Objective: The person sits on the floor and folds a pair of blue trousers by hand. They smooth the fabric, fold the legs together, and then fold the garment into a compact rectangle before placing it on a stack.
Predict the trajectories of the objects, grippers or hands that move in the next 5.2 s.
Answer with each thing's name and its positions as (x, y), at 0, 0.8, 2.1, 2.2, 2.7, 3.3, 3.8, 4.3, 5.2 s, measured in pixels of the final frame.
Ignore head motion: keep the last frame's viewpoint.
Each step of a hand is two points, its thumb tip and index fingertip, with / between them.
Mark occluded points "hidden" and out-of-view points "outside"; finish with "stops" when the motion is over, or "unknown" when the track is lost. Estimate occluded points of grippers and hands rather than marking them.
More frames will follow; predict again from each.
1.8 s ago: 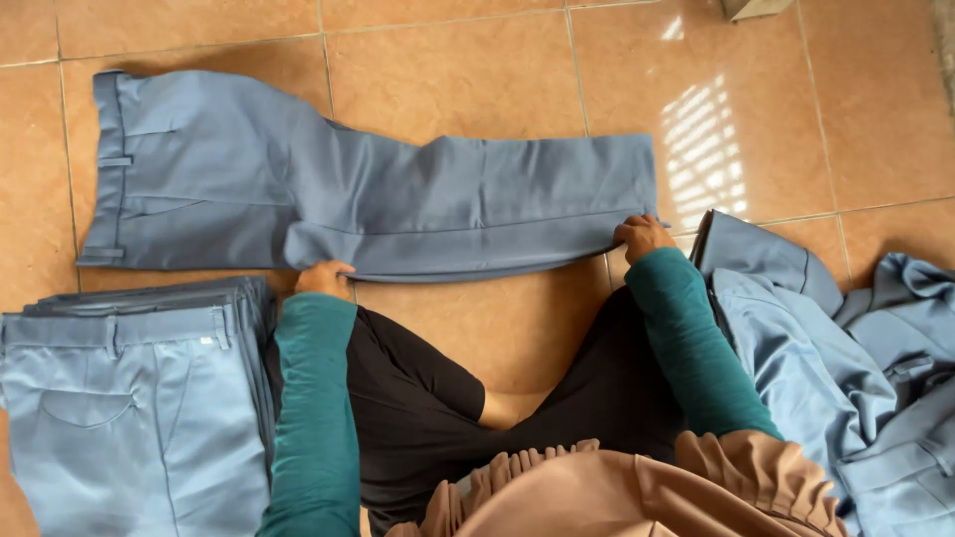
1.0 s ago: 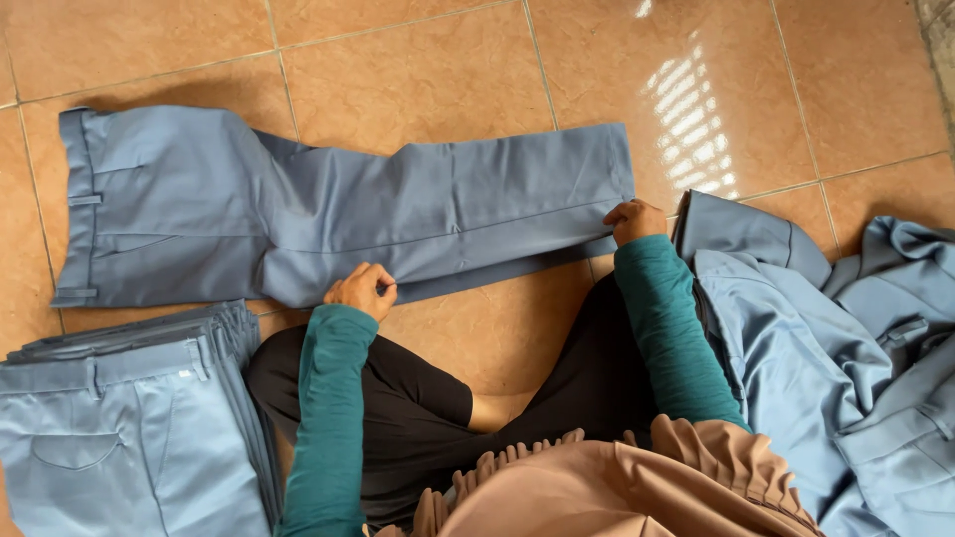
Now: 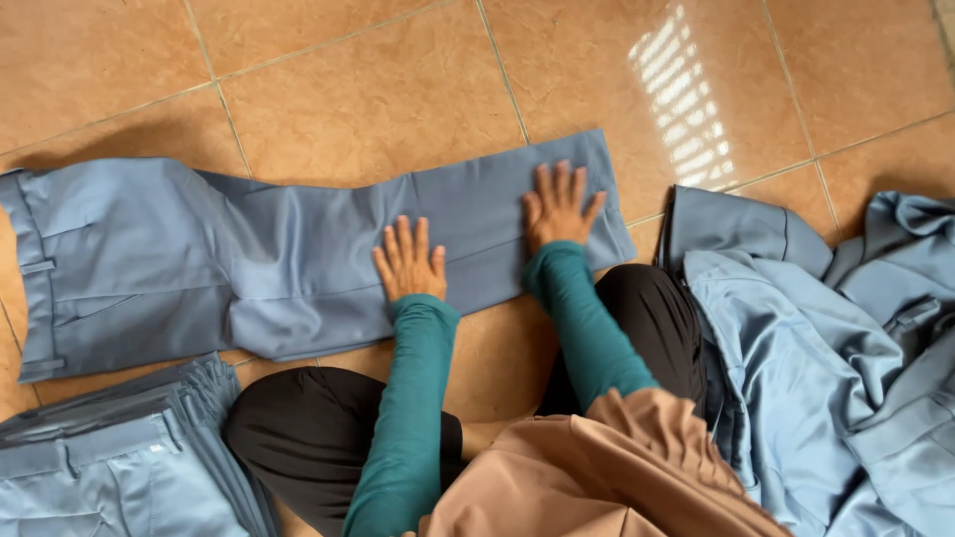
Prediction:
blue trousers: (321, 261) (310, 259) (344, 256) (340, 256) (318, 243) (314, 245) (308, 250) (304, 252) (367, 253)
left hand: (441, 249)/(422, 220) (458, 247)/(440, 214) (551, 322)/(541, 297) (550, 339)/(541, 315) (384, 265)/(347, 252) (352, 292)/(343, 269) (433, 267)/(420, 234) (383, 258)/(368, 230) (445, 326)/(429, 284)
right hand: (528, 194)/(541, 167) (586, 194)/(623, 147) (511, 176)/(537, 133) (434, 203)/(448, 183) (528, 238)/(542, 212) (519, 251)/(536, 236) (487, 248)/(485, 221) (509, 213)/(526, 181) (566, 282)/(587, 242)

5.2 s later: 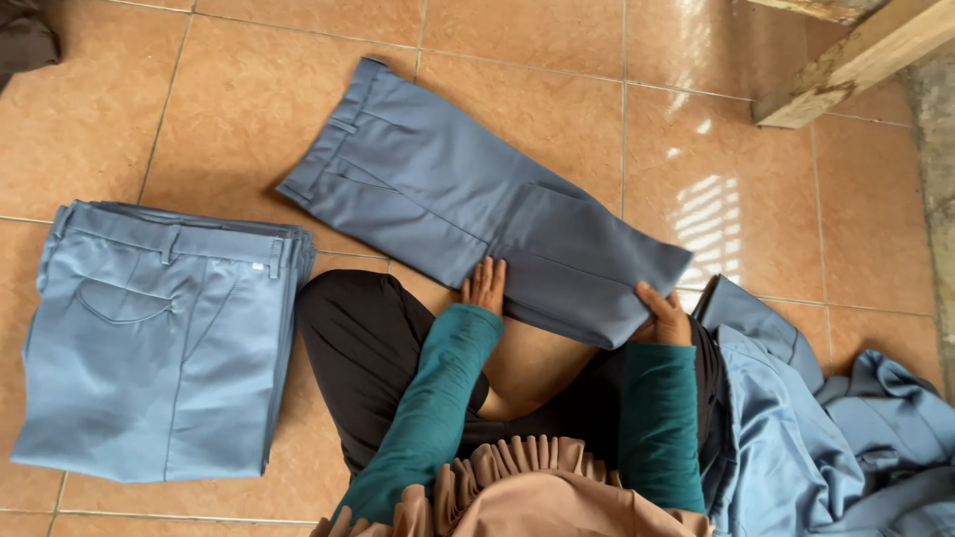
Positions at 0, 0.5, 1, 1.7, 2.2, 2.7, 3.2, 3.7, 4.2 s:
blue trousers: (477, 209) (505, 232) (533, 236) (530, 240) (521, 237) (538, 240) (527, 237) (533, 216) (530, 225)
left hand: (494, 304)/(501, 262) (539, 321)/(522, 327) (508, 294)/(516, 290) (439, 261)/(430, 244) (497, 256)/(483, 231) (505, 268)/(489, 236) (503, 269)/(487, 236) (499, 253)/(479, 225) (487, 267)/(451, 242)
right hand: (639, 281)/(658, 266) (537, 212)/(564, 182) (573, 290)/(577, 254) (561, 278)/(579, 253) (519, 269)/(525, 243) (549, 229)/(562, 202) (594, 202)/(611, 184) (573, 253)/(589, 233) (611, 255)/(626, 236)

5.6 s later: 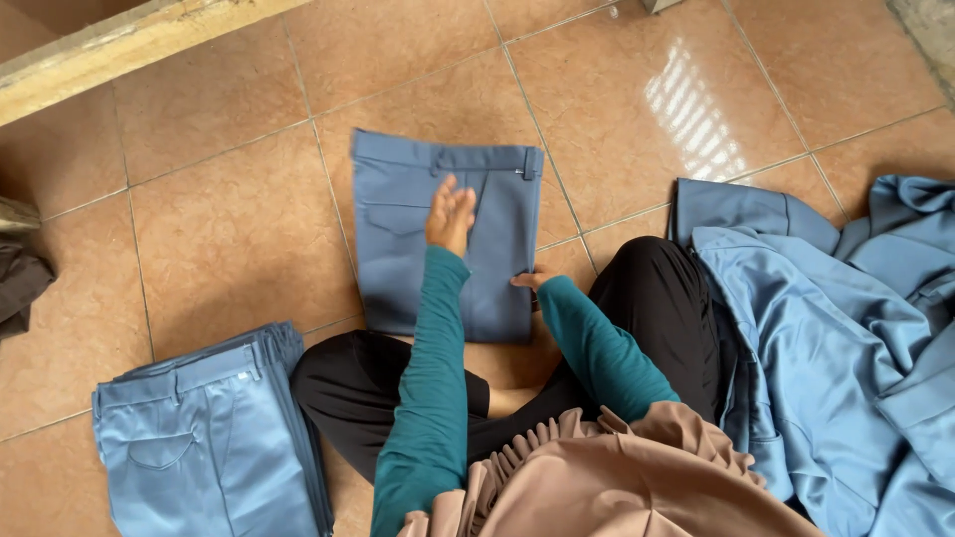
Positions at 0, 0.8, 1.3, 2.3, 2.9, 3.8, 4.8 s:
blue trousers: (448, 239) (458, 242) (457, 243) (429, 256) (88, 510) (163, 510) outside
left hand: (471, 191)/(451, 178) (486, 259)/(467, 235) (407, 263)/(379, 251) (400, 244)/(394, 250) (117, 426)/(82, 441) (165, 501)/(142, 518) (222, 396)/(187, 391)
right hand: (508, 281)/(515, 267) (509, 251)/(514, 224) (512, 251)/(518, 221) (493, 219)/(509, 204) (199, 411)/(208, 349) (258, 460)/(259, 396) (233, 380)/(216, 359)

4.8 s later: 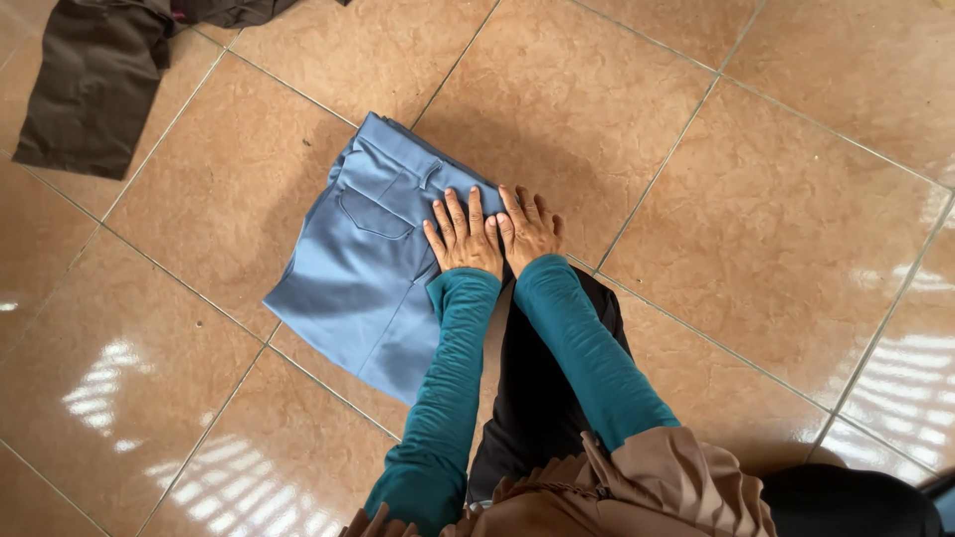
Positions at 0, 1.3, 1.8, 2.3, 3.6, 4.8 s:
blue trousers: (388, 261) (438, 238) stops
left hand: (492, 221)/(474, 190) (690, 256)/(679, 219) (860, 366)/(856, 328) outside outside outside
right hand: (501, 215)/(502, 185) (703, 252)/(717, 230) (888, 372)/(906, 362) outside outside outside

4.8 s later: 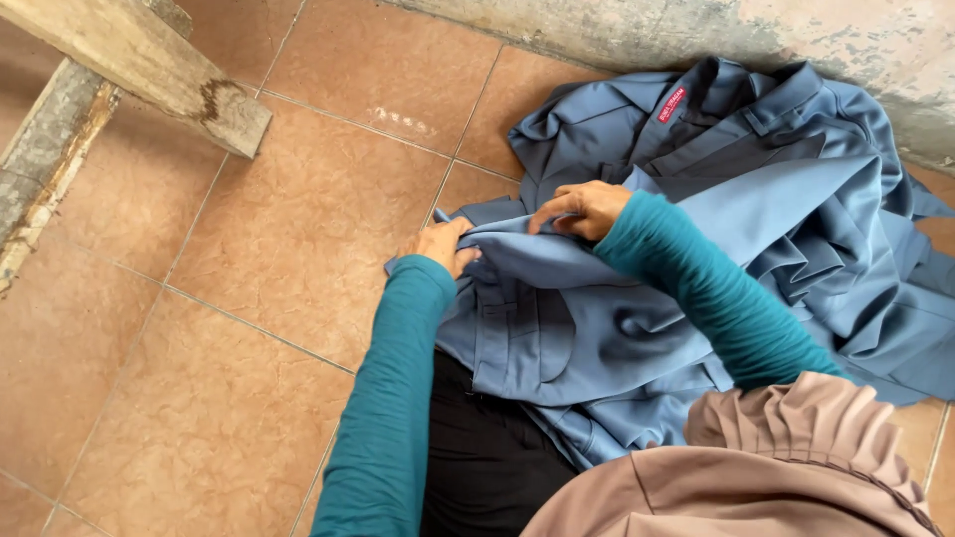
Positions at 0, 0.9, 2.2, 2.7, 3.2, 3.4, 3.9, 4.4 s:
blue trousers: (657, 276) (605, 279) (422, 289) (304, 406) (258, 459) (226, 494) outside outside
left hand: (474, 256)/(470, 235) (339, 256)/(327, 242) (276, 501)/(260, 491) outside outside outside (257, 525)/(309, 499) outside
right hand: (555, 227)/(532, 231) (587, 244)/(595, 245) (411, 310)/(412, 311) (291, 482)/(289, 477) (305, 492)/(309, 493) (331, 449)/(339, 450) (298, 494)/(313, 487) (307, 392)/(312, 395)

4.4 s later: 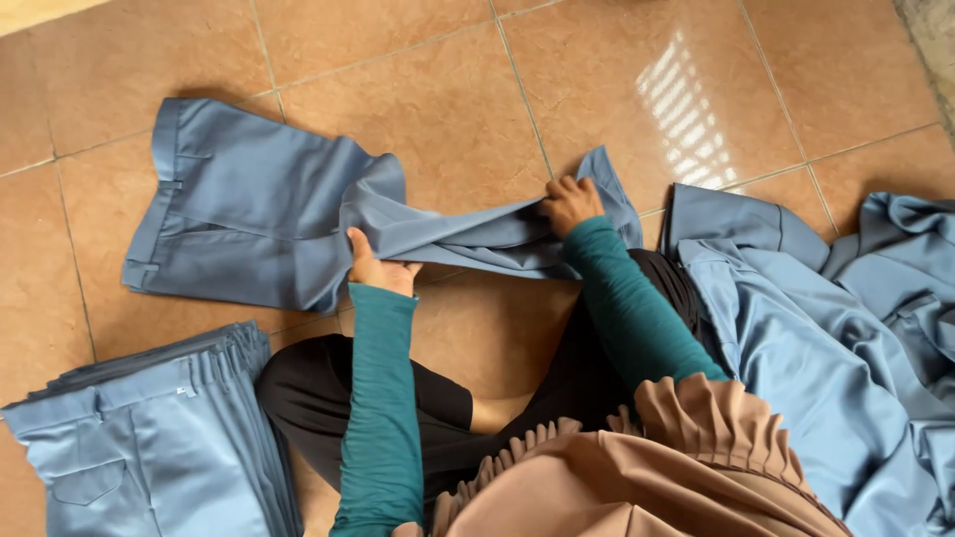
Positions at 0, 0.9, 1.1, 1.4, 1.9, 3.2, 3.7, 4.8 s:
blue trousers: (366, 216) (329, 224) (320, 226) (295, 210) (343, 200) (341, 222) (343, 221) (351, 213)
left hand: (346, 222)/(375, 225) (263, 292)/(297, 269) (250, 299)/(273, 272) (224, 257)/(259, 239) (270, 255)/(310, 250) (332, 260)/(329, 277) (306, 271)/(305, 284) (421, 215)/(410, 190)
right hand: (547, 202)/(547, 208) (471, 298)/(496, 270) (474, 289)/(480, 284) (525, 201)/(515, 200) (564, 213)/(555, 223) (575, 222)/(592, 201) (577, 236)/(583, 214) (502, 212)/(500, 183)

